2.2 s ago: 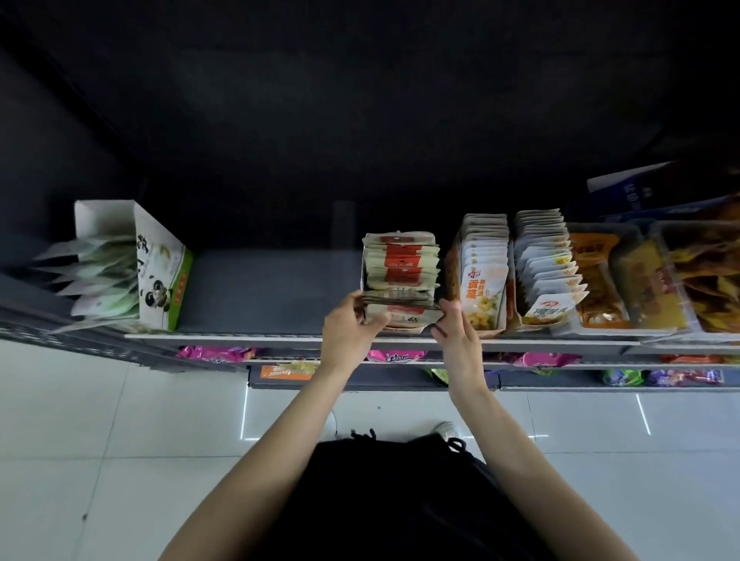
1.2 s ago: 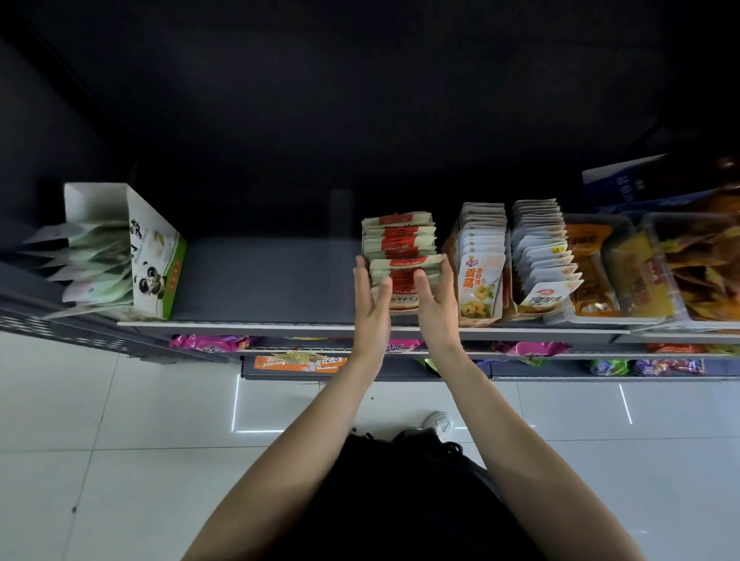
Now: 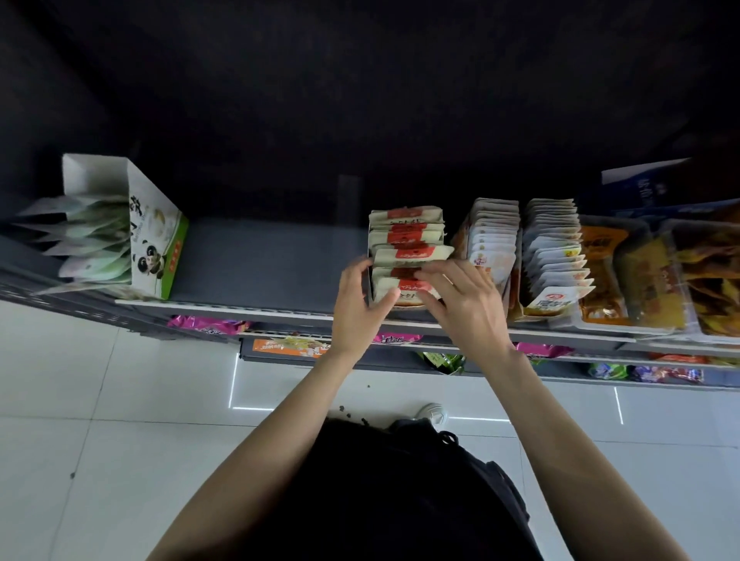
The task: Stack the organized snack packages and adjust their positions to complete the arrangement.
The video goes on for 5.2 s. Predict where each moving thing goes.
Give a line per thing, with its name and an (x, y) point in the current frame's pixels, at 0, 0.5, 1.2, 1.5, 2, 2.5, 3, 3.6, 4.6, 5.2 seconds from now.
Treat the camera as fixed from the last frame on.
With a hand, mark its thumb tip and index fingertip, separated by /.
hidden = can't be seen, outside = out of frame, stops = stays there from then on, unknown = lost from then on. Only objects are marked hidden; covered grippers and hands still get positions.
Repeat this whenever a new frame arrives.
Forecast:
left hand: (401, 288)/(377, 260) (386, 308)/(369, 258) (394, 300)/(366, 249) (400, 288)/(375, 243) (380, 250)/(382, 245) (376, 247)/(381, 241) (422, 268)/(421, 225) (424, 243)/(422, 197) (390, 243)/(375, 218) (403, 239)/(385, 211)
right hand: (422, 285)/(426, 271) (412, 268)/(411, 270) (416, 265)/(420, 234) (412, 274)/(417, 235) (417, 292)/(437, 264) (428, 290)/(438, 257) (417, 284)/(447, 235) (422, 268)/(450, 229) (435, 252)/(457, 234) (422, 248)/(427, 224)

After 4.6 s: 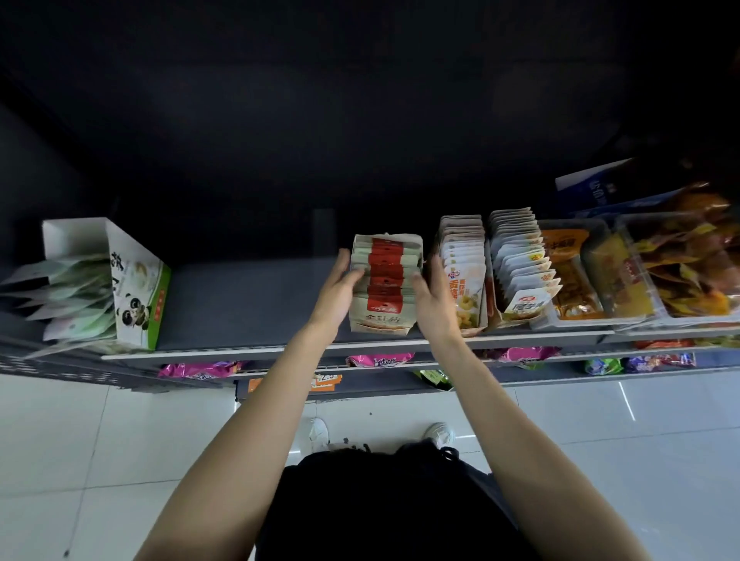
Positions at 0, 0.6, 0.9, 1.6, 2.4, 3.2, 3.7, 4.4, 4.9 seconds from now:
left hand: (364, 268)/(349, 246) (376, 262)/(356, 238) (378, 282)/(356, 253) (376, 244)/(352, 230) (353, 254)/(354, 242) (368, 267)/(354, 240) (382, 272)/(356, 243) (364, 268)/(348, 242) (371, 282)/(366, 266)
right hand: (407, 271)/(428, 252) (395, 269)/(397, 245) (407, 248)/(417, 239) (403, 250)/(424, 234) (417, 268)/(422, 254) (394, 274)/(423, 253) (410, 265)/(425, 238) (427, 271)/(433, 245) (419, 282)/(418, 278)

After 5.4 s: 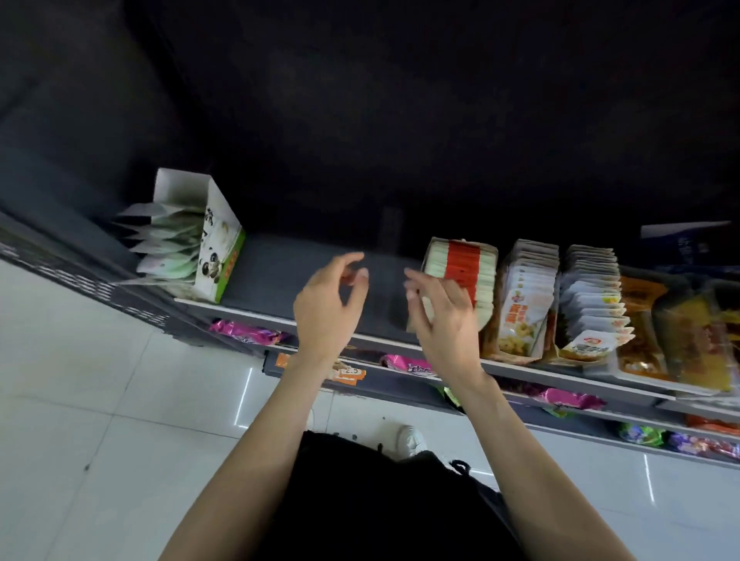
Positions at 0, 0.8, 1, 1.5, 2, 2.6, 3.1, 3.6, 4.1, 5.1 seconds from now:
box of green and white panda snack packets: (187, 236) (179, 235) (208, 235) (344, 258) (347, 261) (348, 265) (350, 262) (347, 261) (348, 268) (347, 273)
left hand: (362, 267)/(360, 253) (166, 289)/(164, 259) (193, 278)/(198, 256) (319, 307)/(318, 227) (338, 258)/(352, 246) (337, 312)/(349, 272) (344, 289)/(366, 272) (336, 260)/(346, 242) (321, 322)/(332, 295) (336, 313)/(357, 288)
right hand: (414, 289)/(410, 275) (217, 241)/(218, 231) (253, 245)/(250, 225) (373, 261)/(380, 234) (369, 283)/(377, 225) (371, 244)/(370, 222) (368, 238)/(373, 217) (365, 268)/(370, 230) (366, 267)/(374, 235) (366, 264)/(371, 229)

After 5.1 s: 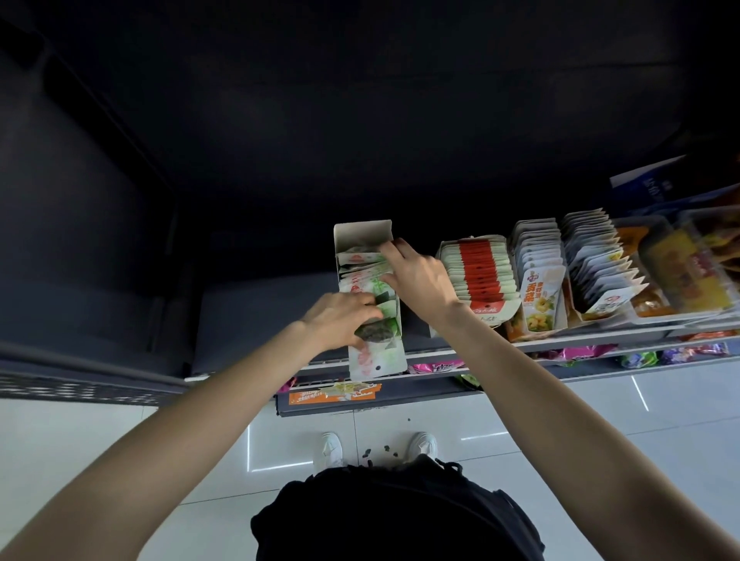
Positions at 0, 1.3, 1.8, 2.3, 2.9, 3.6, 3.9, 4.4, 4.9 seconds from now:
box of green and white panda snack packets: (370, 300) (361, 286) (362, 287) (362, 286) (358, 291) stops
left hand: (371, 344)/(382, 311) (355, 352)/(359, 326) (351, 280)/(336, 235) (345, 283)/(330, 263) (340, 278)/(316, 241) (347, 283)/(340, 251) (345, 287)/(337, 272) (344, 290)/(343, 275) (349, 293)/(340, 256)
right hand: (387, 286)/(388, 251) (380, 258)/(376, 242) (386, 251)/(390, 240) (380, 274)/(385, 254) (384, 269)/(393, 241) (358, 242)/(359, 223) (370, 239)/(355, 227) (370, 247)/(356, 223) (376, 294)/(378, 255)

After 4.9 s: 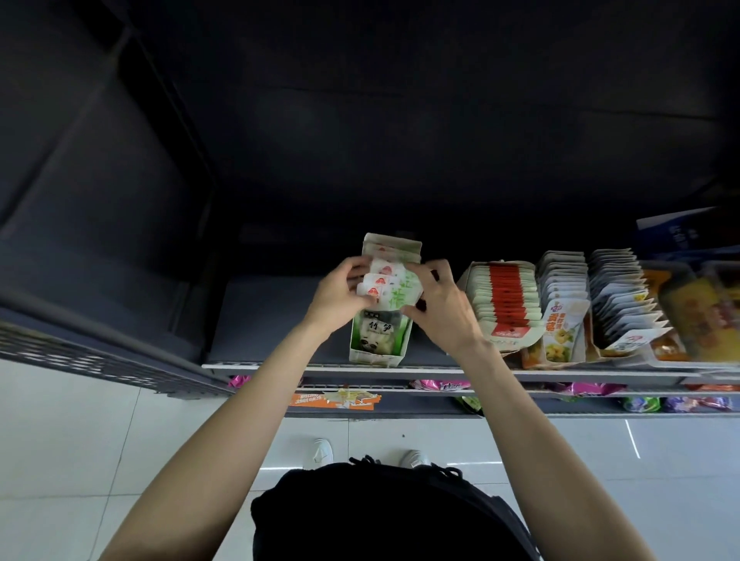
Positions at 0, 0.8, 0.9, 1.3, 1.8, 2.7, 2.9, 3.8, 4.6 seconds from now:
left hand: (378, 300)/(372, 263) (370, 279)/(366, 272) (366, 270)/(366, 257) (372, 279)/(354, 261) (375, 262)/(358, 273) (381, 283)/(379, 236) (392, 286)/(391, 233) (386, 273)/(356, 222) (378, 275)/(357, 251)
right hand: (404, 305)/(410, 266) (411, 283)/(412, 273) (416, 274)/(418, 258) (404, 296)/(424, 253) (405, 270)/(440, 250) (405, 281)/(409, 237) (408, 280)/(419, 237) (398, 294)/(425, 255) (411, 263)/(419, 245)

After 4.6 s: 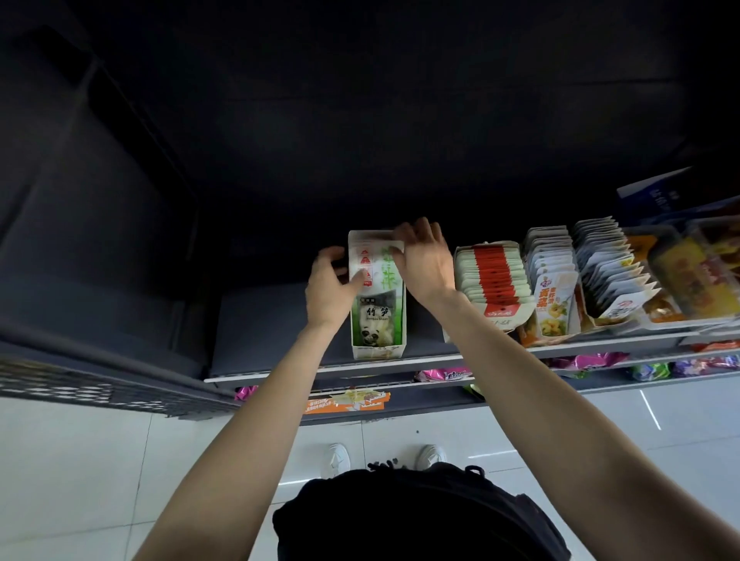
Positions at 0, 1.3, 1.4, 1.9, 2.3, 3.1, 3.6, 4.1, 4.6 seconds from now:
left hand: (365, 271)/(343, 250) (394, 306)/(379, 252) (398, 300)/(379, 246) (372, 282)/(354, 250) (372, 276)/(366, 243) (375, 254)/(366, 251) (386, 252)/(382, 215) (387, 267)/(386, 225) (374, 262)/(351, 221)
right hand: (397, 256)/(402, 237) (406, 250)/(401, 220) (398, 259)/(402, 221) (394, 298)/(408, 258) (400, 297)/(415, 256) (397, 320)/(393, 297) (391, 330)/(379, 308) (392, 332)/(382, 308) (408, 320)/(402, 302)

